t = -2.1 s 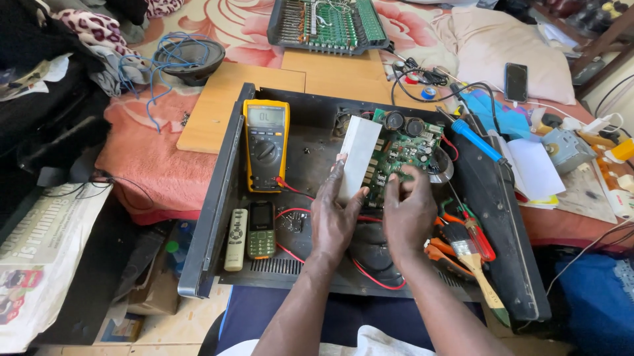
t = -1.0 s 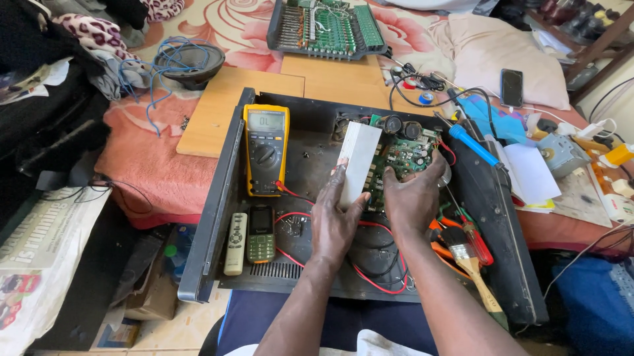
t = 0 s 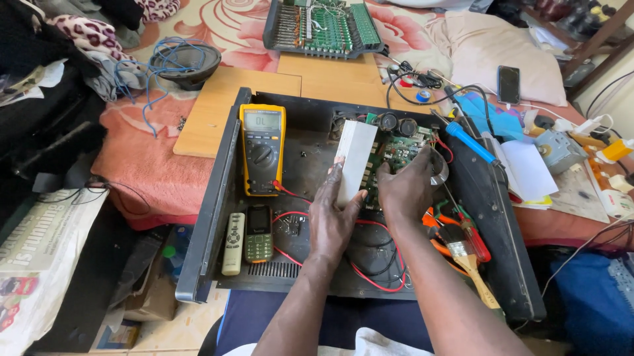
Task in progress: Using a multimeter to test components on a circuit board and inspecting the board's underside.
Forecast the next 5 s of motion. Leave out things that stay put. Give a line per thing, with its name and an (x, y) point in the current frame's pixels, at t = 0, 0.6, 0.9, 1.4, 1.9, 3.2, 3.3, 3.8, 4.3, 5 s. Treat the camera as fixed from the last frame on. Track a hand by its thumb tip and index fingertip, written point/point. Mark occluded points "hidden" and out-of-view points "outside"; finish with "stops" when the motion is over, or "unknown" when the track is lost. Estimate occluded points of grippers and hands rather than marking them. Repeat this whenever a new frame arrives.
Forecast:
green circuit board with silver heatsink: (385, 163) (385, 163) (385, 164) (381, 162) (388, 149) (387, 148) (388, 149) (387, 154) (385, 155) (388, 148)
left hand: (366, 192)/(341, 161) (367, 193)/(342, 162) (367, 193)/(342, 161) (358, 182)/(334, 158) (367, 171)/(342, 149) (365, 176)/(345, 154) (364, 177)/(344, 155) (363, 180)/(344, 158) (358, 178)/(338, 162) (355, 163)/(331, 153)
right hand: (387, 165)/(428, 146) (384, 168)/(425, 147) (386, 171)/(426, 151) (396, 168)/(428, 153) (400, 157)/(431, 140) (402, 152)/(438, 133) (401, 152)/(437, 134) (395, 155)/(439, 138) (415, 150)/(432, 139) (428, 136)/(436, 126)

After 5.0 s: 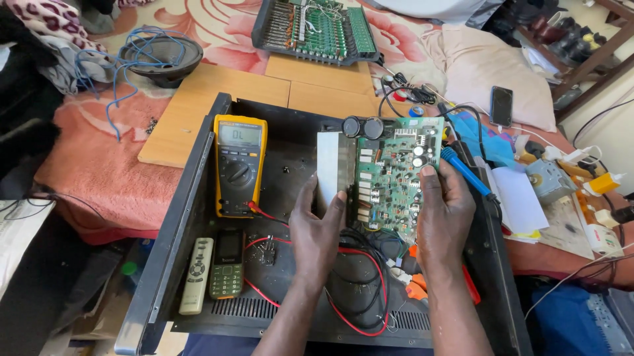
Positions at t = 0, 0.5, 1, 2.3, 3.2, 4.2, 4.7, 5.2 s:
green circuit board with silver heatsink: (381, 178) (367, 164) (343, 182) (329, 211) (333, 213) (335, 207) (333, 205) (332, 201)
left hand: (345, 192)/(318, 176) (358, 175)/(353, 177) (345, 209)/(348, 204) (312, 211)/(321, 197) (297, 221)/(318, 199) (297, 217)/(318, 197) (295, 223)/(312, 206) (291, 232)/(291, 229)
right hand: (427, 171)/(435, 157) (400, 176)/(410, 156) (341, 214)/(344, 198) (367, 213)/(386, 206) (374, 216)/(383, 206) (377, 211)/(386, 201) (377, 210)/(385, 200) (384, 207)/(385, 200)

